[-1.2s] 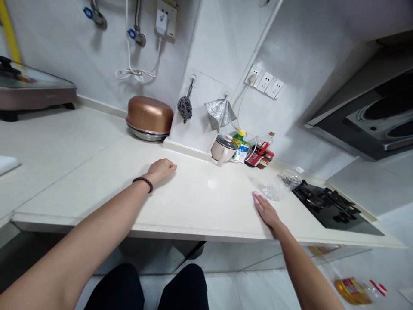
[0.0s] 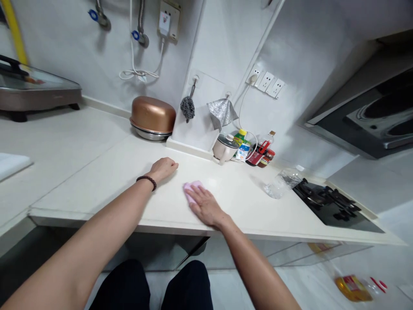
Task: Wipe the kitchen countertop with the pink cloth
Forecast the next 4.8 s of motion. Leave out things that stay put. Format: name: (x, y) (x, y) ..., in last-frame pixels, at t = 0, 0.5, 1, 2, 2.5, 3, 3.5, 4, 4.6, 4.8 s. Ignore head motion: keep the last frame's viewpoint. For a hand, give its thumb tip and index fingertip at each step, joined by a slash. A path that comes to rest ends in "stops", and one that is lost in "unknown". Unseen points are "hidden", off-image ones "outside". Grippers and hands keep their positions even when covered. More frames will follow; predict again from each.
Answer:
pink cloth: (192, 190) (252, 188) (187, 171) (200, 162) (188, 172) (188, 175) (166, 159) (110, 146) (168, 152) (168, 157)
left hand: (176, 166)/(173, 174) (178, 163)/(176, 170) (177, 155)/(177, 162) (170, 148)/(170, 158) (172, 149)/(172, 158) (187, 171)/(188, 164) (169, 161)/(168, 155) (114, 148)/(106, 146) (170, 155)/(166, 149) (169, 160)/(164, 153)
right hand: (192, 204)/(188, 190) (248, 189)/(245, 183) (182, 179)/(183, 169) (198, 167)/(198, 162) (184, 168)/(186, 163) (211, 155)/(207, 151) (201, 158)/(194, 158) (197, 156)/(189, 156) (193, 157)/(185, 158) (193, 159)/(186, 159)

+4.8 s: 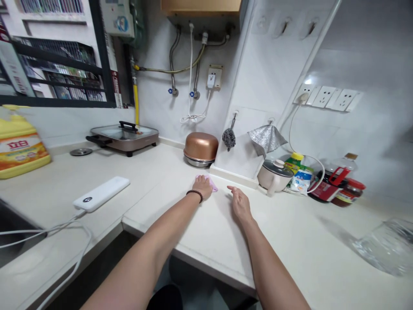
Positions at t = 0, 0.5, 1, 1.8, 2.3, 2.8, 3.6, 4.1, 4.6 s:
pink cloth: (210, 183) (168, 190) (202, 232) (197, 201) (231, 197) (227, 222) (241, 224) (250, 224) (303, 247)
left hand: (211, 186)/(207, 180) (171, 195)/(166, 188) (203, 242)/(205, 222) (198, 206)/(197, 198) (246, 213)/(244, 206) (226, 184)/(223, 188) (239, 192)/(233, 202) (234, 194)/(227, 203) (237, 197)/(229, 203)
right hand: (235, 188)/(227, 188) (237, 189)/(228, 189) (237, 187)/(228, 187) (234, 185)/(227, 186) (241, 185)/(236, 183) (223, 206)/(228, 206) unknown

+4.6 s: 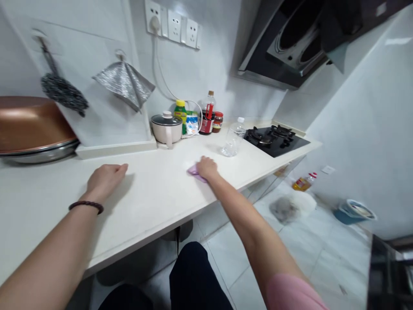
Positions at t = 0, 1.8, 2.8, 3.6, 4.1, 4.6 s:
pink cloth: (196, 171) (201, 168) (139, 187) (188, 169) (135, 191) (225, 168)
right hand: (197, 165)/(200, 164) (200, 168)/(201, 160) (134, 189)/(136, 176) (185, 170)/(188, 162) (130, 195)/(131, 180) (225, 167)/(227, 161)

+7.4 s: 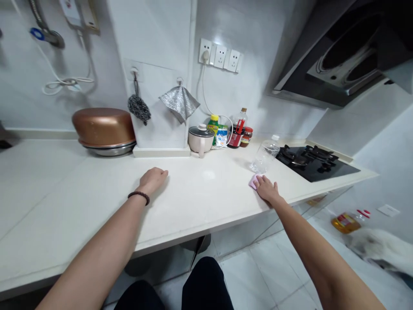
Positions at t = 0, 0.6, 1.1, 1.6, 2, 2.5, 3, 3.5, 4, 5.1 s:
pink cloth: (255, 182) (205, 165) (205, 161) (234, 186) (243, 183) (234, 161) (226, 160) (228, 187) (264, 185) (223, 166)
left hand: (167, 173)/(164, 182) (173, 173)/(170, 183) (167, 171)/(167, 179) (165, 174)/(164, 180) (175, 177)/(173, 182) (179, 177)/(177, 185) (178, 176)/(177, 183) (168, 176)/(167, 180) (167, 175)/(168, 177) (170, 173)/(170, 177)
right hand: (256, 181)/(256, 178) (206, 165)/(205, 161) (204, 160)/(205, 157) (236, 191)/(233, 180) (244, 187)/(242, 178) (234, 161)/(234, 159) (226, 160)/(226, 158) (232, 192)/(226, 180) (263, 184)/(261, 178) (221, 166)/(221, 162)

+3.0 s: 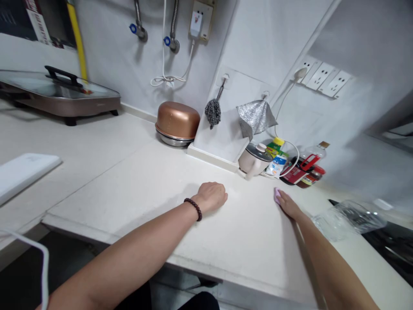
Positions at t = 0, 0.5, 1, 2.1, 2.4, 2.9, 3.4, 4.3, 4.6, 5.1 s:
pink cloth: (277, 195) (276, 236) (333, 262) (273, 203) (225, 203) (223, 220) (210, 209) (210, 208) (210, 208) (219, 213)
clear plastic water bottle: (349, 220) (349, 220) (349, 220) (349, 220) (349, 220) (349, 220) (346, 219) (289, 215) (291, 215) (328, 235)
left hand: (225, 194)/(219, 199) (214, 188)/(210, 191) (214, 187)/(211, 188) (218, 186)/(214, 189) (217, 187)/(213, 190) (229, 206)/(220, 203) (212, 203)/(207, 196) (210, 202)/(205, 194) (210, 202)/(205, 194) (219, 199)/(216, 198)
right hand: (277, 195)/(275, 192) (280, 245)/(275, 225) (331, 260)/(326, 248) (271, 201)/(269, 194) (225, 207)/(225, 193) (320, 230)/(331, 228) (335, 208)/(370, 221) (290, 224)/(294, 205) (291, 223)/(299, 206) unknown

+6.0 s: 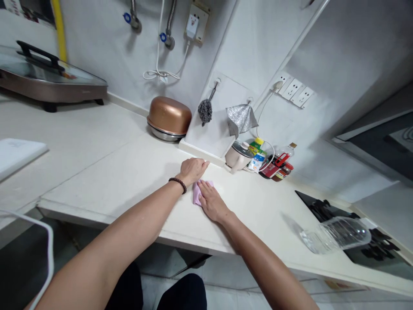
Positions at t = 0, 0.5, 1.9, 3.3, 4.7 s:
pink cloth: (200, 193) (259, 208) (249, 176) (277, 223) (251, 187)
left hand: (209, 163)/(202, 169) (208, 165)/(202, 172) (225, 191)/(213, 200) (208, 179)/(200, 186) (210, 180)/(202, 185)
right hand: (199, 196)/(198, 183) (262, 210)/(261, 202) (249, 176)/(251, 174) (277, 227)/(278, 218) (251, 189)/(252, 184)

